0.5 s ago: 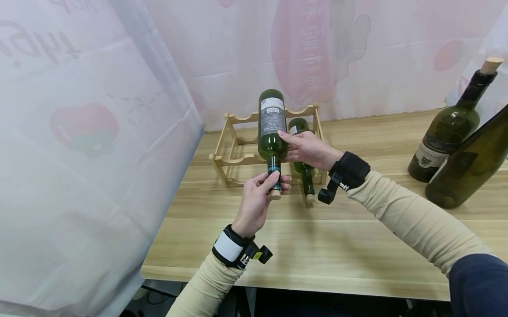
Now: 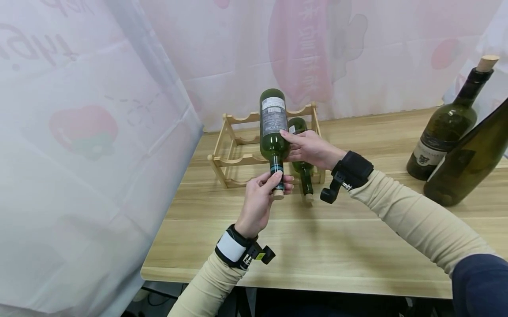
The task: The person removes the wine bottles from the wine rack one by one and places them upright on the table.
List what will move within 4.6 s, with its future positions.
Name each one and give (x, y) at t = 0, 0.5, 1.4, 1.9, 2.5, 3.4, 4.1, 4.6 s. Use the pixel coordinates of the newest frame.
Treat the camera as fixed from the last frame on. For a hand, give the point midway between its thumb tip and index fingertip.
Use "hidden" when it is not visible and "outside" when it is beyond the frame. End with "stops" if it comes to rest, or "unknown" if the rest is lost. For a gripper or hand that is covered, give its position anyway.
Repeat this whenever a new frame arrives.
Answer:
green wine bottle with teal neck band: (275, 135) (279, 135) (287, 135) (292, 134) (296, 132) (303, 129) (311, 125) (317, 124)
left hand: (278, 172) (283, 172) (292, 172) (297, 171) (301, 170) (308, 167) (315, 164) (322, 164)
right hand: (273, 138) (278, 138) (286, 139) (291, 138) (295, 137) (302, 135) (310, 131) (317, 129)

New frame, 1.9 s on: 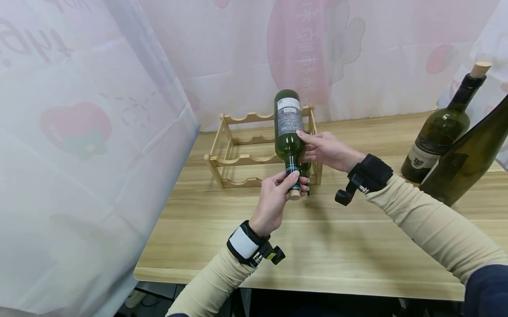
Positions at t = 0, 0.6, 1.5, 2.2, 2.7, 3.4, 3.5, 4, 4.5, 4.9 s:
green wine bottle with teal neck band: (290, 135) (294, 133) (300, 130) (308, 126) (315, 125) (322, 125) (323, 126) (329, 128) (335, 127) (342, 126)
left hand: (294, 172) (298, 171) (305, 168) (312, 165) (319, 165) (325, 165) (326, 166) (329, 165) (332, 161) (338, 161)
right hand: (289, 139) (293, 138) (299, 136) (307, 132) (314, 131) (321, 130) (322, 131) (327, 132) (338, 135) (329, 147)

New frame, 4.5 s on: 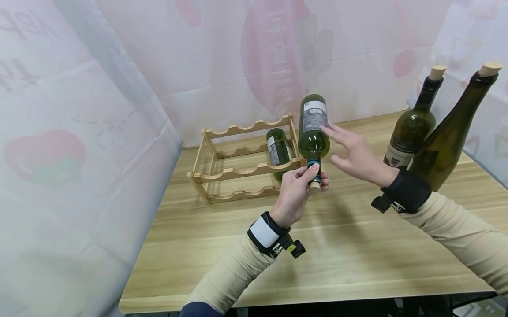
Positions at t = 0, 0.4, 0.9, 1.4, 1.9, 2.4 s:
green wine bottle with teal neck band: (314, 134) (321, 132) (327, 130) (329, 137) (336, 134) (339, 137)
left hand: (314, 167) (320, 166) (321, 160) (316, 155) (322, 150) (327, 152)
right hand: (318, 141) (310, 153) (313, 150) (318, 140) (326, 121) (330, 110)

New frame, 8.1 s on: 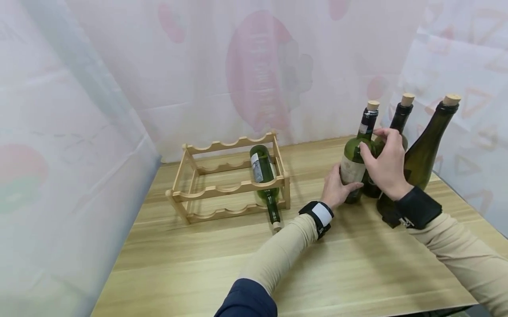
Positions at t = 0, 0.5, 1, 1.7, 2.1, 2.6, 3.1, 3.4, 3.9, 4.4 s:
left hand: (347, 173) (323, 182) (281, 198) (268, 209) (269, 207) (270, 206) (270, 205) (271, 208) (272, 213) (270, 220)
right hand: (362, 136) (308, 161) (271, 177) (266, 182) stops

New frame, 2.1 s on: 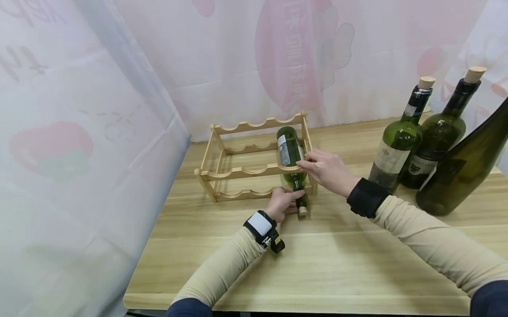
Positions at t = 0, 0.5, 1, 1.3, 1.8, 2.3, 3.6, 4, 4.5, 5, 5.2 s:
green wine bottle with plain neck: (292, 162) (292, 161) (292, 160) (292, 162) (295, 166) (294, 171) (293, 181) (292, 183) (284, 180) stops
left hand: (295, 193) (296, 193) (296, 191) (296, 194) (297, 200) (296, 207) (290, 218) (290, 222) (285, 219) (283, 217) (283, 214)
right hand: (293, 167) (293, 167) (293, 166) (293, 166) (293, 167) (293, 167) (291, 176) (289, 178) (281, 174) (276, 171) (276, 169)

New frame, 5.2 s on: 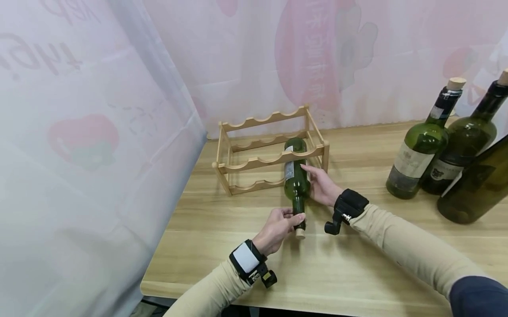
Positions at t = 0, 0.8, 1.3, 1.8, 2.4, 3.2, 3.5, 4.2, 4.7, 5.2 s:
green wine bottle with plain neck: (297, 177) (301, 178) (303, 188) (306, 190) (308, 192) (312, 194) (314, 191) (317, 188) (318, 176) (326, 167)
left hand: (297, 214) (301, 215) (303, 223) (303, 226) (303, 227) (307, 226) (308, 222) (298, 197) (308, 183) (311, 180)
right hand: (291, 168) (297, 169) (299, 176) (301, 178) (304, 179) (316, 186) (296, 214) (306, 191) (310, 169) (321, 144)

